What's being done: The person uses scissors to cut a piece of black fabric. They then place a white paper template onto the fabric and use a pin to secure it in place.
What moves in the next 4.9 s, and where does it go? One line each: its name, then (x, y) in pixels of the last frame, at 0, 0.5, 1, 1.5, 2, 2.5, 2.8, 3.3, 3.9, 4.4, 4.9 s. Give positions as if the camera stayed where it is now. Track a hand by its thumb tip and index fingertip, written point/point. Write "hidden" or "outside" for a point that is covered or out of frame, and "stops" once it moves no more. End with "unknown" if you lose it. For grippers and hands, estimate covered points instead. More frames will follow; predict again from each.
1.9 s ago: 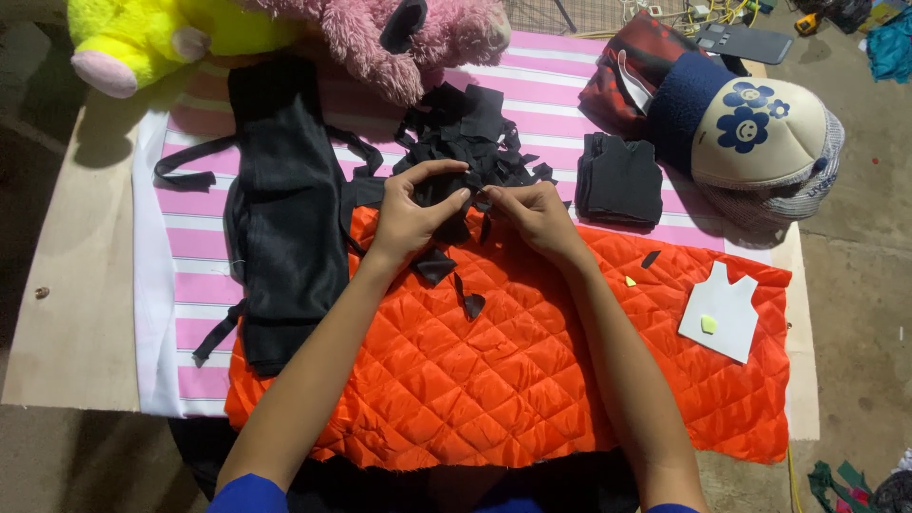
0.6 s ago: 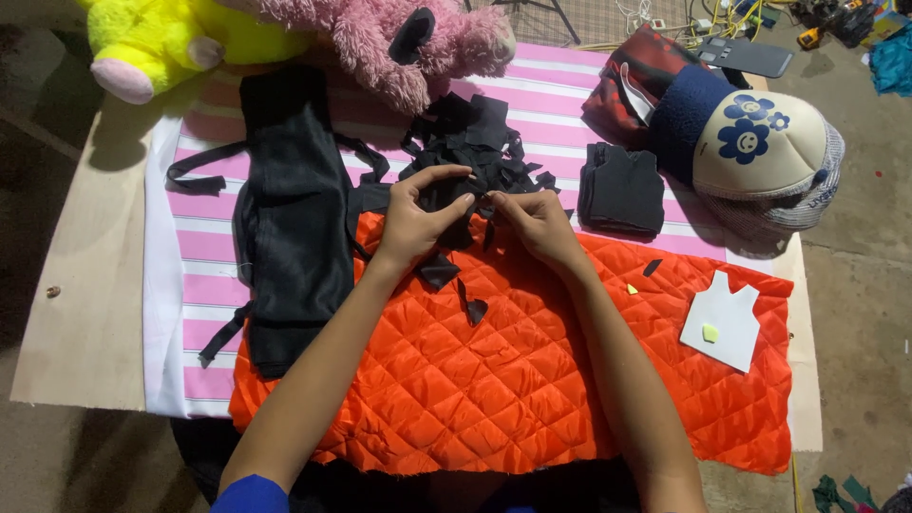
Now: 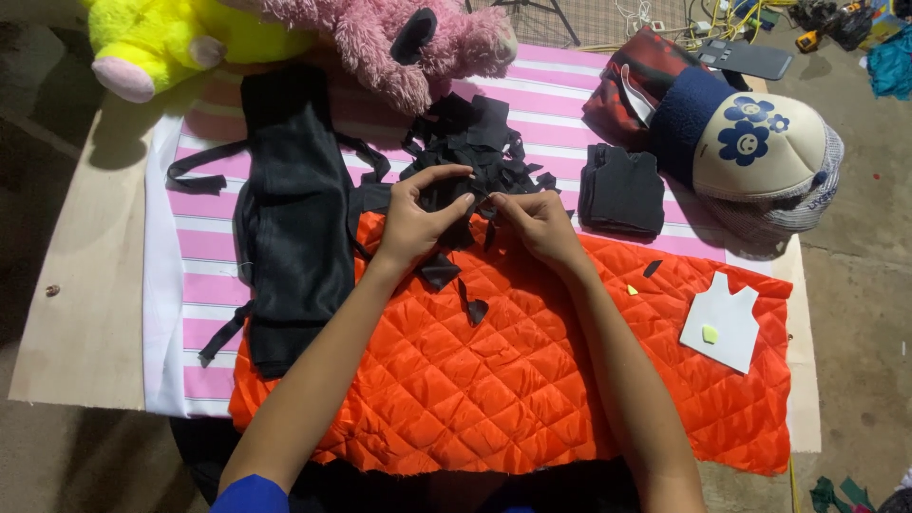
right hand: (498, 196)/(490, 229) (496, 194)/(498, 235) (495, 194)/(493, 233) (497, 193)/(496, 234) (495, 196)/(486, 225) (495, 196)/(490, 232) (497, 199)/(485, 218) (496, 198)/(485, 212) (501, 195)/(489, 215) (502, 196)/(492, 218) (500, 197)/(487, 209)

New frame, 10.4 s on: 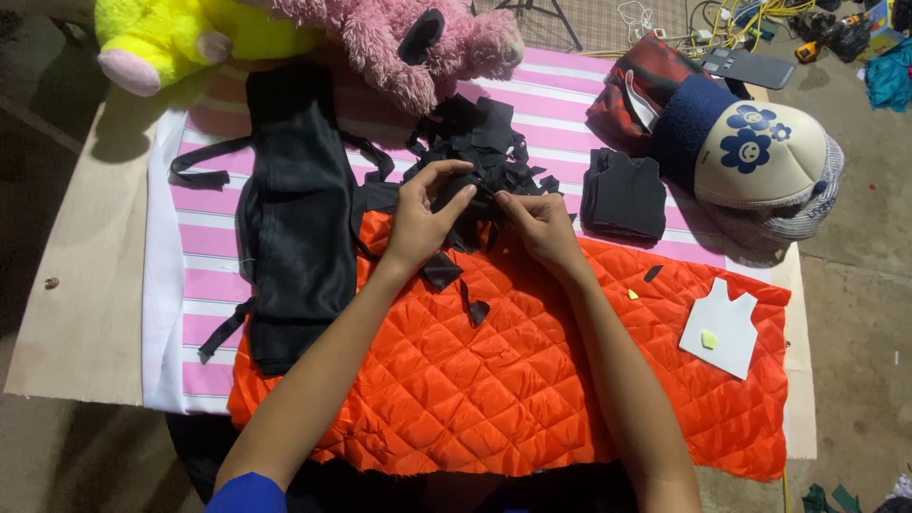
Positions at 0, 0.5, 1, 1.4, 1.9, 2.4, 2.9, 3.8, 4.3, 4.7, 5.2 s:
left hand: (473, 189)/(472, 164) (482, 197)/(475, 163) (486, 201)/(479, 164) (486, 203)/(480, 165) (488, 205)/(481, 166) (488, 208)/(481, 167) (488, 210)/(481, 167) (490, 216)/(483, 166) (491, 220)/(486, 170) (492, 224)/(487, 174) (483, 217)/(477, 167)

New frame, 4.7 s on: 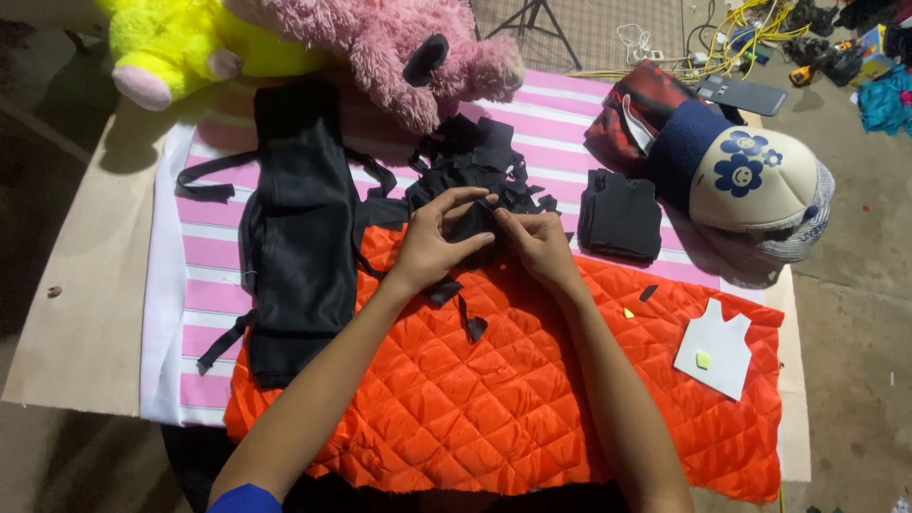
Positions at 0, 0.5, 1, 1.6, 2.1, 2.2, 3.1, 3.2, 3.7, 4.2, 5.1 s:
metal thread snips: (492, 208) (493, 208) (475, 266) (481, 257) stops
small black vest-shaped fabric cutout: (473, 221) (470, 219) (457, 217) (493, 230) (522, 239) (532, 258) (625, 200) stops
left hand: (496, 240)/(491, 191) (487, 232)/(481, 184) (466, 210)/(456, 177) (474, 220)/(482, 206) (495, 230)/(505, 217) (506, 252)/(518, 240) (601, 221)/(610, 217) (604, 221)/(611, 215) (610, 221)/(613, 218) (614, 228)/(612, 224) (623, 229)/(620, 228)
right hand: (501, 218)/(490, 228) (505, 217)/(491, 224) (476, 242)/(482, 231) (526, 225)/(520, 215) (571, 246)/(553, 240) (580, 276)/(568, 270) (650, 237)/(649, 226) (653, 236)/(652, 227) (646, 233)/(646, 230) (649, 233)/(648, 234) (630, 238)/(633, 226)

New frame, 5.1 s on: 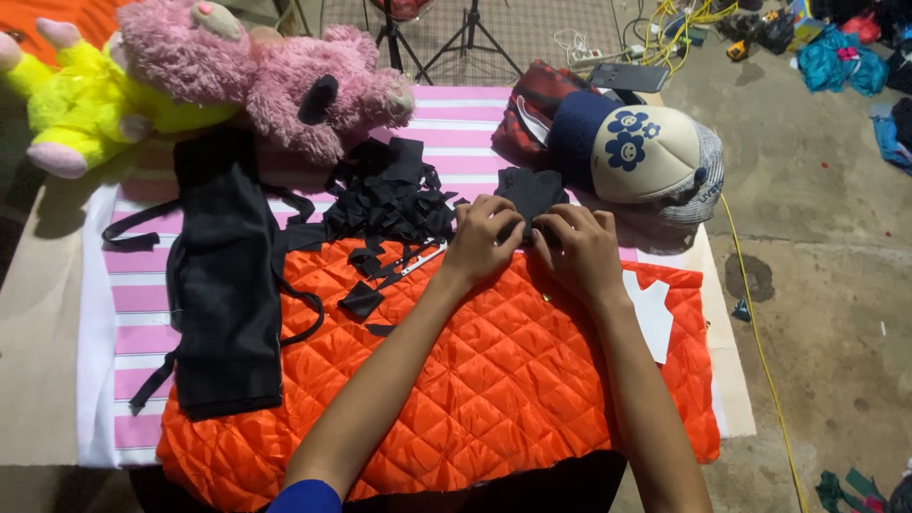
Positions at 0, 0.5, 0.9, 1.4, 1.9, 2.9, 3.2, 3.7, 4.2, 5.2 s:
pile of black fabric scraps: (386, 200) (386, 200) (373, 208) (375, 216) (363, 214) (360, 221) (362, 212) (370, 214) (356, 227) (369, 194)
small black fabric offcuts: (361, 301) (361, 301) (361, 301) (361, 301) (361, 301) (361, 301) (361, 301) (361, 301) (383, 325) (378, 226)
left hand: (525, 227)/(524, 226) (443, 183)/(443, 182) (378, 251)/(370, 225) (374, 234)/(372, 209) (373, 232)/(371, 189) (349, 228)/(354, 203) (347, 221)/(353, 196) (348, 222)/(362, 200) (367, 341)/(376, 320) (363, 247)/(361, 217)
right hand: (536, 234)/(537, 223) (534, 238)/(527, 241) (390, 228)/(408, 181) (390, 231)/(391, 211) (375, 220)/(374, 200) (358, 257)/(357, 198) (378, 232)/(373, 202) (395, 263)/(405, 225) (387, 342)/(380, 313) (381, 233)/(373, 206)

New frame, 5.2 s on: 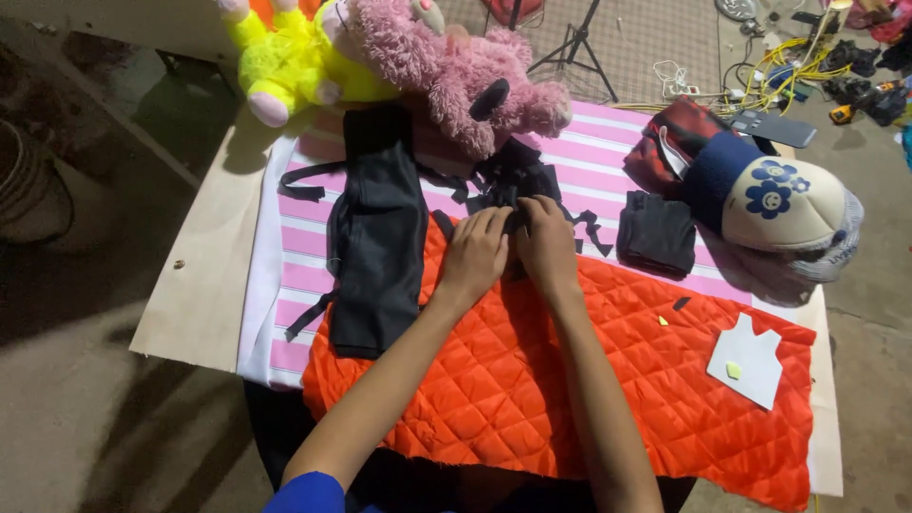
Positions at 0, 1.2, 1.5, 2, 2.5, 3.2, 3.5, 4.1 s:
rectangular black fabric piece: hidden (384, 313) (379, 322) (369, 340) (401, 343) (529, 381) (528, 369) (522, 354)
left hand: (503, 238)/(510, 210) (395, 315)/(390, 301) (384, 307)/(386, 303) (399, 343)/(388, 304) (385, 326)/(406, 334) (524, 328)/(532, 341) (542, 333)/(530, 308) (544, 346)/(546, 308)
right hand: (521, 228)/(519, 201) (397, 337)/(400, 319) (386, 347)/(385, 326) (375, 327)/(381, 322) (444, 346)/(437, 330) (573, 360)/(572, 340) (572, 339)/(566, 317) (550, 304)/(543, 277)

